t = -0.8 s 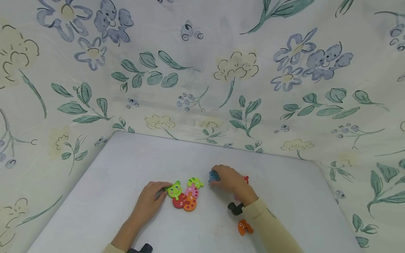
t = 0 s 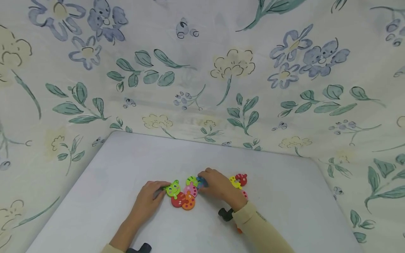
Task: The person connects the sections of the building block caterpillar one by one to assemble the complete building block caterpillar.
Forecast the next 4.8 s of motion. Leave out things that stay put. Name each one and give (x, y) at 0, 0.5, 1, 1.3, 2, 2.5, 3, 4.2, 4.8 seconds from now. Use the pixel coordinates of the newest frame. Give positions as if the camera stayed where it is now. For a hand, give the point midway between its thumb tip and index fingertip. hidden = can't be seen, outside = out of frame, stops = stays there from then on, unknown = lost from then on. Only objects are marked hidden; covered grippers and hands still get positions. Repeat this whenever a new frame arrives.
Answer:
blue caterpillar block: (202, 181) (203, 182) (203, 183) (203, 185) (206, 190) stops
right hand: (194, 184) (195, 184) (195, 185) (197, 186) (202, 191) (209, 194) (230, 186) (240, 183) (238, 181)

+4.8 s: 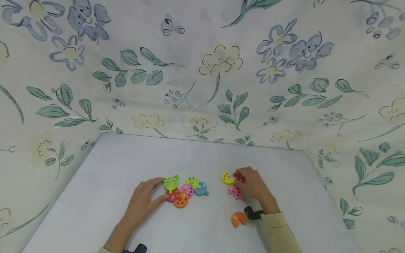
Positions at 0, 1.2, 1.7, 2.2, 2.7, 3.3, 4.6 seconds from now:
yellow caterpillar block: (227, 179) (220, 183) (217, 185) (210, 191) (207, 195) stops
right hand: (231, 178) (217, 183) (213, 186) (206, 192) (203, 196) (209, 195) (230, 217)

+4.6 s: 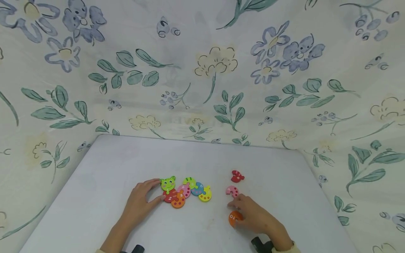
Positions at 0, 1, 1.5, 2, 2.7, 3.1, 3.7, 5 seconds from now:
red caterpillar block: (237, 176) (237, 176) (237, 176) (237, 176) (237, 175) (232, 173) (214, 183) (210, 186)
orange caterpillar tail block: (235, 218) (243, 210) stops
right hand: (227, 216) (237, 205) (236, 180) (232, 179) (232, 177) (226, 175) (208, 185) (207, 188)

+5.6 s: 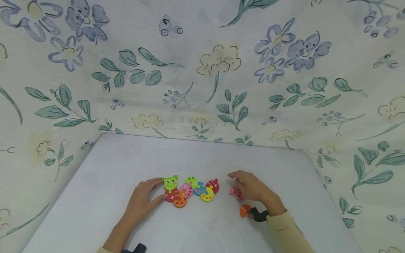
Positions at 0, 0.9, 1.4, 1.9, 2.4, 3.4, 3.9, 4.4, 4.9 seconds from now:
pink caterpillar block: (236, 193) (236, 192) (236, 192) (234, 187) (224, 177) (218, 179) stops
right hand: (227, 181) (232, 193) (232, 193) (230, 189) (220, 179) (214, 180) (213, 180) (217, 180) (234, 190)

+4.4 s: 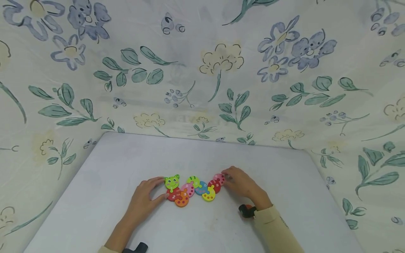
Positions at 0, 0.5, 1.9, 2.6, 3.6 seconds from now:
orange caterpillar tail block: (247, 209) (247, 209) (245, 217) (236, 192) (229, 187)
right hand: (219, 180) (236, 190) (239, 220) (230, 194) (224, 189)

